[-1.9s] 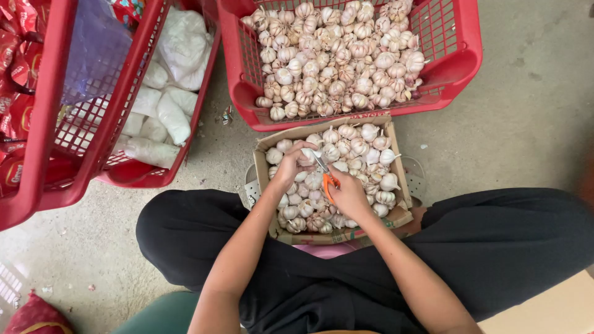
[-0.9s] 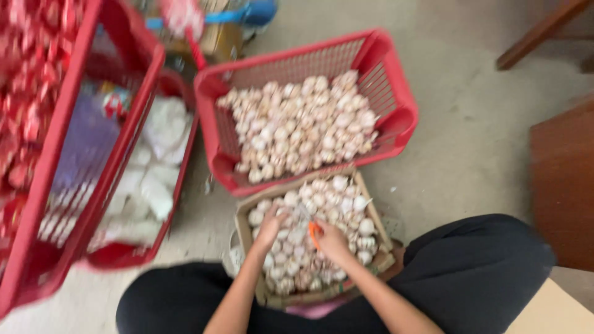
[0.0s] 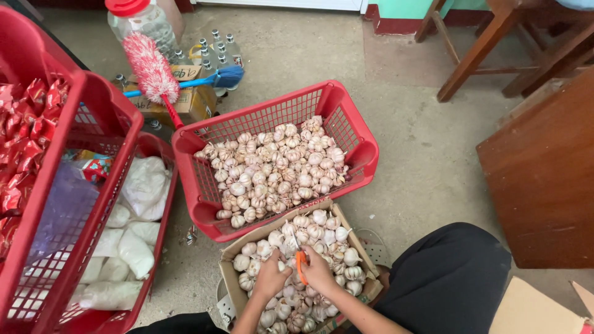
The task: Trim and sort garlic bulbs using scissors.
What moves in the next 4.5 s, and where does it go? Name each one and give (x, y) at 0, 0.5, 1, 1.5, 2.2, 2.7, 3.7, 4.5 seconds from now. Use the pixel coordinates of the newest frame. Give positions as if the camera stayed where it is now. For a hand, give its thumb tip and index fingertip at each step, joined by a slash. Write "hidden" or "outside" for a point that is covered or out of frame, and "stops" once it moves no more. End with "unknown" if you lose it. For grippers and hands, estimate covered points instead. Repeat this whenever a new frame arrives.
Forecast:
left hand: (289, 270)/(281, 260) (285, 258)/(289, 260) (288, 258)/(288, 263) (277, 250)/(282, 250) (279, 246)/(286, 245) (297, 260)/(289, 249) (303, 274)/(282, 254) (269, 243)/(285, 253)

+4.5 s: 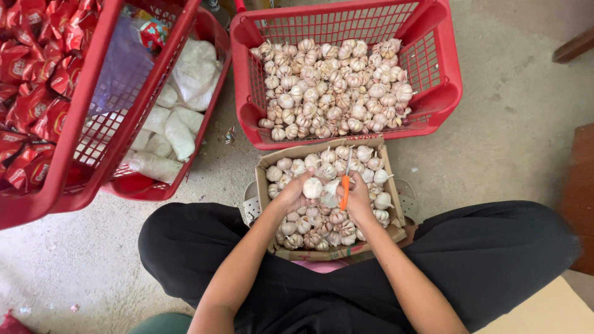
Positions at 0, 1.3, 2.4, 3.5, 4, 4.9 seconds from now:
orange-handled scissors: (345, 182) (344, 179) (346, 183) (327, 188) stops
white garlic bulb: (313, 187) (315, 195) (315, 173) (305, 164) (307, 167) (308, 170)
left hand: (309, 169)/(322, 182) (320, 175)/(327, 196) (315, 178)/(317, 163) (306, 166)/(302, 154) (311, 171)/(306, 158) (303, 172)/(310, 162)
right hand: (337, 188)/(340, 175) (335, 183)/(344, 169) (331, 184)/(341, 174) (328, 198)/(330, 174) (330, 196)/(330, 176) (330, 195)/(327, 178)

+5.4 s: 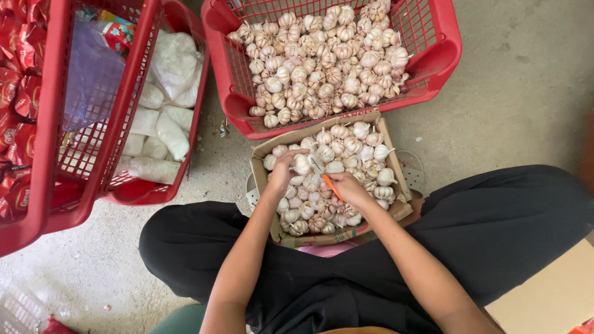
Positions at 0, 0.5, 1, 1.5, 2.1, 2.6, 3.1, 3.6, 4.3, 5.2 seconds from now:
white garlic bulb: (302, 164) (294, 160) (295, 162) (293, 157) (298, 161) (296, 159) (295, 160) (291, 158) (293, 165) (293, 164)
left hand: (292, 158)/(308, 152) (285, 160)/(292, 150) (286, 160)/(299, 152) (287, 164)/(293, 147) (292, 164)/(298, 151) (291, 163)/(297, 150) (289, 166)/(298, 151) (285, 161)/(293, 147) (287, 155)/(299, 156) (290, 152)/(295, 153)
right hand: (322, 184)/(319, 185) (319, 186)/(313, 174) (314, 190)/(309, 179) (314, 193)/(317, 173) (320, 187)/(318, 169) (320, 187)/(318, 170) (318, 183)/(313, 174) (319, 188)/(324, 185) (314, 190)/(309, 171) (313, 194)/(319, 174)

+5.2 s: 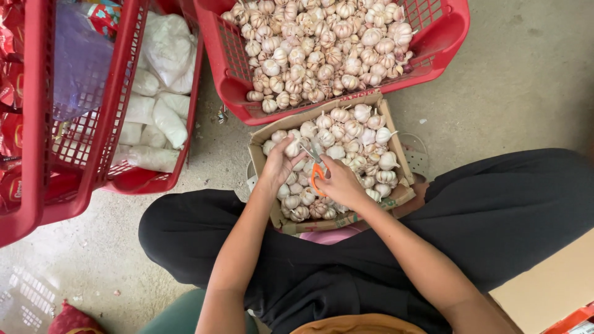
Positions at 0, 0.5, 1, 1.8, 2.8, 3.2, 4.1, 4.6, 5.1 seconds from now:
orange-handled scissors: (317, 166) (322, 167) (325, 173) (322, 185) stops
white garlic bulb: (293, 148) (304, 159) (307, 166) (306, 177) (308, 182) stops
left hand: (290, 135)/(295, 136) (305, 152)/(301, 144) (312, 157)/(312, 159) (310, 168)/(311, 169) (312, 173)/(315, 175) stops
right hand: (314, 179)/(319, 158) (317, 171)/(319, 164) (319, 178)/(329, 176) (320, 189)/(325, 189) (319, 191)/(325, 191) (323, 192)/(327, 192) (326, 192)/(329, 192) (327, 196)/(330, 193) (327, 191)/(330, 190)

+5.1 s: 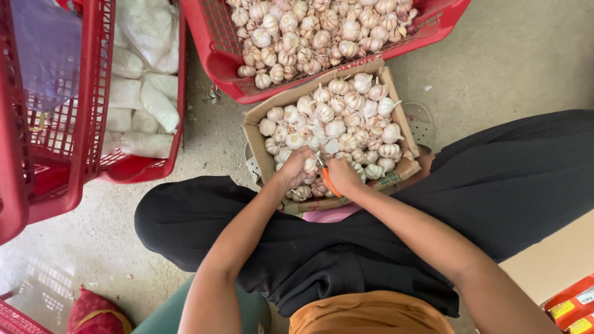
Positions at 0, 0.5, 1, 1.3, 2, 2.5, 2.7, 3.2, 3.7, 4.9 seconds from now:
orange-handled scissors: (325, 171) (331, 154) (330, 148) (330, 151) (324, 154) (329, 160) (334, 155) (330, 149) (325, 159) (319, 137)
white garlic bulb: (310, 165) (302, 157) (299, 148) (300, 139) (300, 132) (295, 145) (285, 56) hidden hidden hidden
white garlic bulb: hidden hidden hidden hidden hidden hidden hidden hidden (295, 142) (295, 115)
left hand: (314, 154)/(315, 155) (303, 145)/(308, 146) (301, 138)/(303, 132) (305, 134)/(305, 129) (312, 138)/(303, 123) (299, 133)/(298, 133) (255, 90)/(263, 79) (292, 150)/(288, 140) (296, 153)/(291, 134) (293, 123)/(294, 100)
right hand: (326, 174)/(330, 173) (319, 159)/(337, 159) (327, 153)/(337, 144) (322, 159)/(334, 151) (323, 156)/(329, 155) (327, 170)/(339, 160) (332, 160)/(345, 146) (332, 159)/(338, 145) (329, 164)/(333, 151) (318, 153)/(322, 130)

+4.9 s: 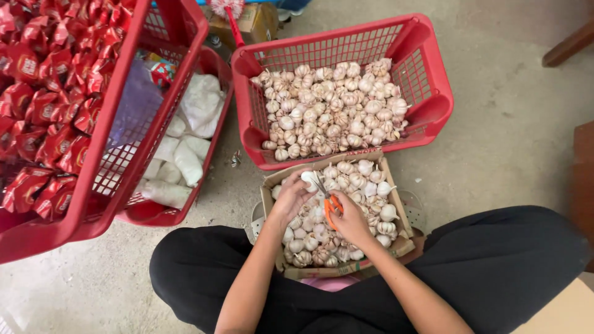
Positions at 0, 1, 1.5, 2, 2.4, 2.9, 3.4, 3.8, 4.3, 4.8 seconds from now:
orange-handled scissors: (329, 198) (331, 201) (334, 200) (329, 203) (328, 205) (327, 204) (329, 204) (330, 206) (333, 208) (322, 218)
white garlic bulb: (309, 180) (308, 183) (307, 184) (304, 185) (307, 185) (307, 182) (311, 187) (310, 190) (313, 194) (320, 191)
left hand: (307, 185)/(309, 169) (311, 190)/(307, 174) (306, 191)/(307, 172) (296, 189)/(307, 173) (297, 190)/(310, 173) (297, 188)/(309, 171) (313, 193)/(317, 173) (312, 190)/(319, 179) (311, 194)/(321, 180) (318, 192)/(323, 178)
right hand: (326, 210)/(331, 192) (338, 196)/(323, 199) (344, 195)/(326, 200) (339, 199)/(325, 206) (339, 202)/(320, 207) (339, 202)/(324, 208) (323, 210)/(328, 194) (336, 205)/(325, 213) (345, 204)/(327, 211) (337, 212)/(322, 222)

